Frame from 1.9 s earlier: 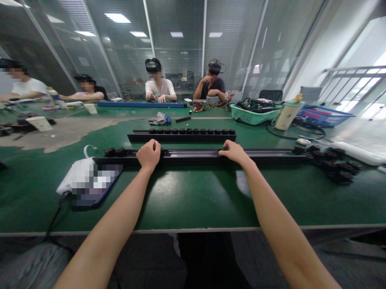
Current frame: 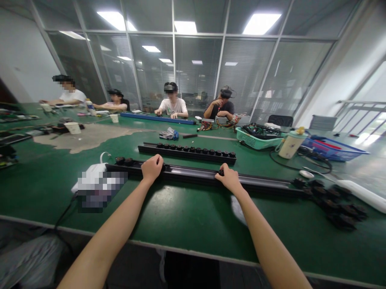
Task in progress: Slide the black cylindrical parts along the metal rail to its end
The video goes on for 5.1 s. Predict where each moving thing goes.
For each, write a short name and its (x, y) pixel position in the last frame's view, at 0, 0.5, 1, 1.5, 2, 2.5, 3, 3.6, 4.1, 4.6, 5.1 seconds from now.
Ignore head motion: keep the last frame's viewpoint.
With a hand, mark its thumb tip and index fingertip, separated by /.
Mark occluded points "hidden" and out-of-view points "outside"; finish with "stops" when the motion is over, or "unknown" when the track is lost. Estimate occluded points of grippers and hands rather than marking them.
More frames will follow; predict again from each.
black cylindrical part: (221, 172) (223, 172) (224, 173) (227, 172) (228, 173) (228, 173) (229, 172) (230, 172) stops
right hand: (218, 174)/(220, 171) (219, 173)/(221, 171) (220, 173)/(224, 171) (221, 174)/(226, 173) (219, 173)/(226, 173) (222, 172)/(227, 172) (223, 171)/(227, 173) (225, 171)/(229, 173) stops

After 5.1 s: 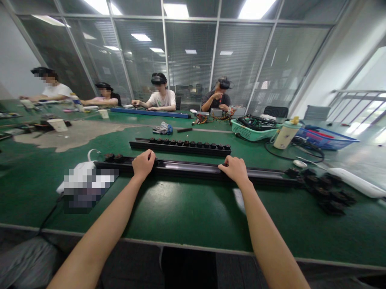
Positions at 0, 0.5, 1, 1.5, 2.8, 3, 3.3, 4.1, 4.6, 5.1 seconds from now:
black cylindrical part: (226, 165) (227, 164) (228, 164) (229, 165) (231, 166) (232, 166) (233, 166) (237, 167) (239, 168) (241, 168)
right hand: (221, 164)/(226, 166) (222, 164)/(227, 166) (223, 164)/(228, 165) (224, 164)/(229, 165) (227, 167)/(234, 165) (227, 167)/(234, 165) (229, 167)/(235, 165) (232, 167)/(238, 164) (233, 167)/(237, 168) (233, 167)/(240, 168)

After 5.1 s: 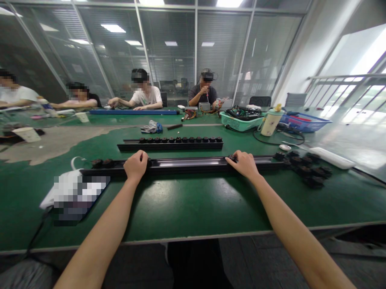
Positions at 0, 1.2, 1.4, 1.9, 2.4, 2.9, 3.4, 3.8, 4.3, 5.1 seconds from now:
right hand: (227, 158)/(234, 158) (228, 158)/(237, 162) (228, 158)/(237, 162) (229, 158)/(237, 162) (231, 158)/(240, 162) (233, 157)/(241, 162) stops

